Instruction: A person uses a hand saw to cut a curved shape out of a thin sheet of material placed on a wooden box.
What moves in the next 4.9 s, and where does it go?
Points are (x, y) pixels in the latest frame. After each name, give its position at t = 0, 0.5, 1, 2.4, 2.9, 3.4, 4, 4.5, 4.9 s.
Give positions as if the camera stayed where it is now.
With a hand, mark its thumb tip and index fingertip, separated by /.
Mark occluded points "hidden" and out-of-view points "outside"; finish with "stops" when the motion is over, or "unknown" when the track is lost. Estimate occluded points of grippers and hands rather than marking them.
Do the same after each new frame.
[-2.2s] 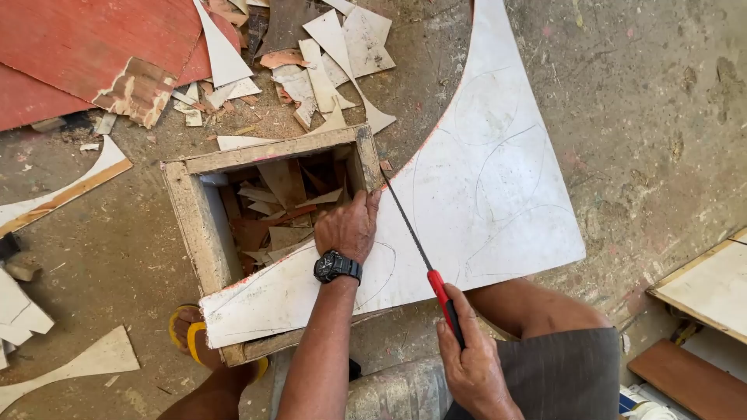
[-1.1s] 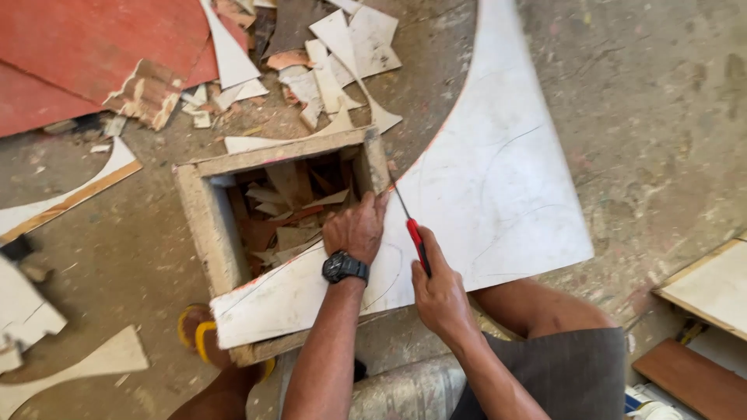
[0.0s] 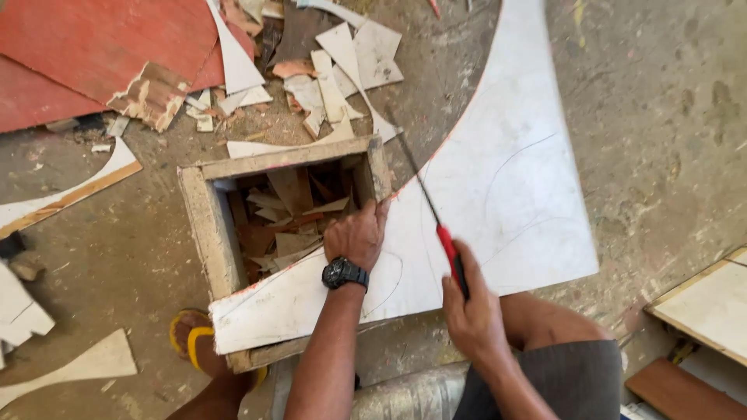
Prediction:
hand saw with red and black handle: (437, 218) (436, 276) (407, 217) (434, 246) (436, 281) (407, 221) (406, 217) (403, 203) (404, 147)
right hand: (448, 278)/(456, 239) (451, 346)/(460, 303) (412, 256)/(414, 219) (451, 317)/(459, 279) (448, 342)/(457, 298) (408, 259)/(411, 223) (410, 256)/(414, 222) (407, 243)/(412, 209) (426, 206)/(431, 174)

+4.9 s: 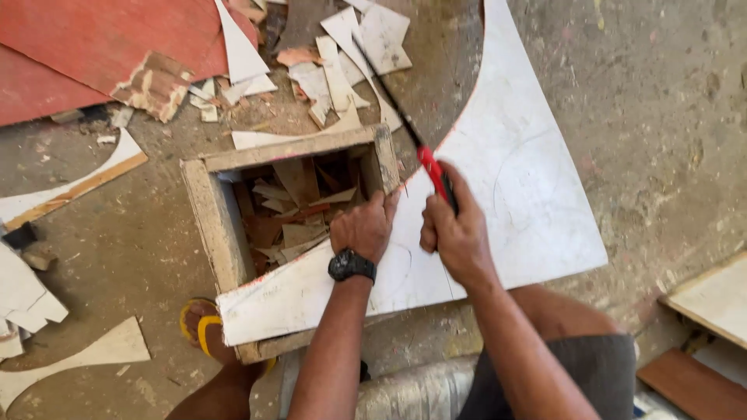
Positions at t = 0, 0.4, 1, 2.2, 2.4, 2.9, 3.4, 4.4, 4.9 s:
hand saw with red and black handle: (414, 136) (455, 267) (464, 311) (420, 218) (419, 221) (415, 203) (440, 105) (445, 259) (441, 260)
right hand: (436, 198)/(442, 164) (473, 341)/(479, 297) (487, 388)/(497, 345) (425, 262)/(427, 223) (423, 265)/(426, 227) (418, 238)/(421, 202) (445, 160)/(453, 122) (457, 327)/(470, 284) (451, 313)/(453, 271)

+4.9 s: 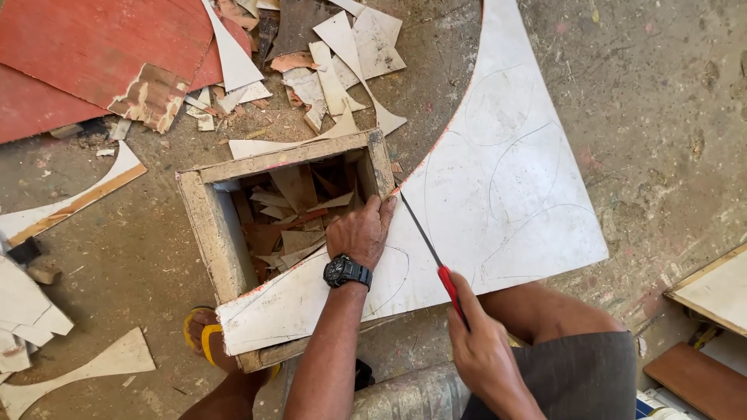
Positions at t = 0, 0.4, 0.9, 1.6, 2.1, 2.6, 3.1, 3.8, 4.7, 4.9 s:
hand saw with red and black handle: (438, 260) (412, 217) (409, 209) (454, 229) (456, 289) (421, 228) (407, 212) stops
right hand: (449, 313)/(450, 270) (417, 256)/(417, 218) (414, 239)/(413, 205) (473, 296)/(476, 253) (478, 357)/(482, 310) (430, 263)/(423, 224) (414, 236)/(409, 202) (410, 243)/(412, 208) stops

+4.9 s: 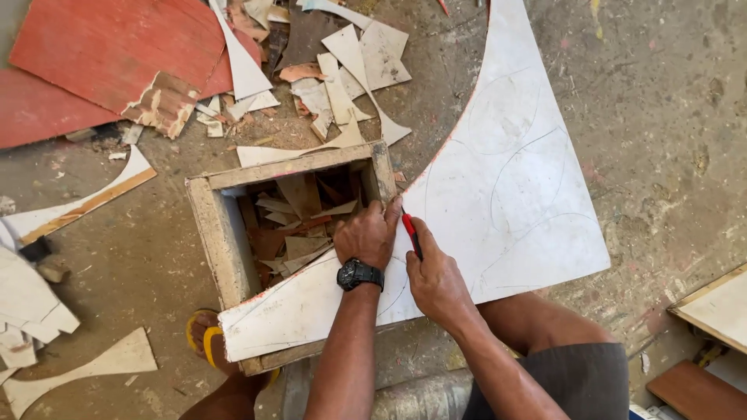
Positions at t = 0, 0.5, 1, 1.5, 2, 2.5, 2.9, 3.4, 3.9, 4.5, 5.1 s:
hand saw with red and black handle: (409, 226) (408, 224) (411, 223) (419, 238) (428, 251) (447, 299) (416, 240) (414, 238) (419, 236) (417, 243) (457, 314)
right hand: (409, 256)/(410, 219) (410, 250)/(413, 217) (412, 246)/(413, 216) (425, 277)/(423, 242) (436, 284)/(437, 246) (463, 363)/(468, 315) (421, 278)/(425, 239) (421, 270)/(422, 230) (424, 275)/(427, 236) (421, 276)/(423, 237) (476, 376)/(478, 327)

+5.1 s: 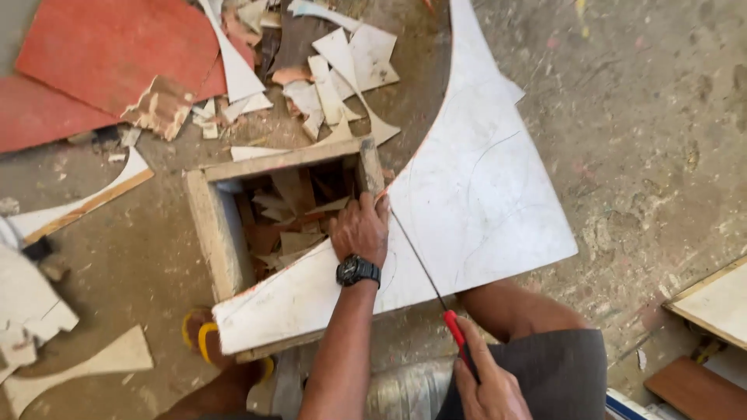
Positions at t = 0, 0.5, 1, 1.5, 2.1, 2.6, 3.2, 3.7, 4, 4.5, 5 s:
hand saw with red and black handle: (441, 300) (419, 259) (432, 278) (410, 229) (411, 226) (410, 227) (422, 256) (408, 231) (409, 231) (424, 256) (412, 235)
left hand: (383, 200)/(370, 207) (384, 193)/(371, 204) (388, 188)/(363, 178) (392, 185)/(363, 175) (394, 186)/(365, 178) (405, 191)/(365, 183) (400, 187)/(365, 186) (397, 187)/(362, 180) stops
right hand: (458, 358)/(462, 313) (426, 306)/(427, 262) (444, 342)/(449, 290) (417, 264)/(416, 230) (416, 256)/(417, 221) (414, 258)/(414, 223) (434, 300)/(430, 256) (413, 262)/(413, 229) (417, 267)/(417, 229) (431, 292)/(431, 258) (419, 268)/(418, 235)

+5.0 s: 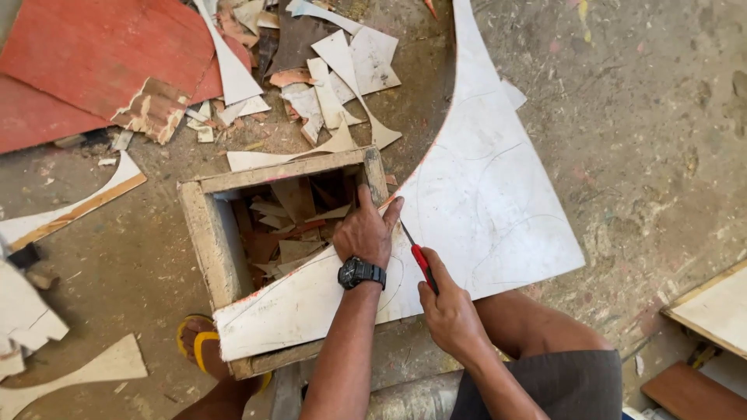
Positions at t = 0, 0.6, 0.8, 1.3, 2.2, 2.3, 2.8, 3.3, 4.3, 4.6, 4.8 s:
hand saw with red and black handle: (416, 250) (412, 249) (418, 258) (420, 260) (415, 251) (429, 280) (416, 254) (449, 304) (416, 254) stops
right hand: (423, 283)/(421, 249) (418, 282)/(417, 248) (423, 294)/(426, 255) (430, 294)/(427, 259) (424, 285)/(423, 249) (439, 321)/(437, 281) (424, 287)/(421, 253) (464, 349)/(459, 307) (422, 287)/(420, 250) stops

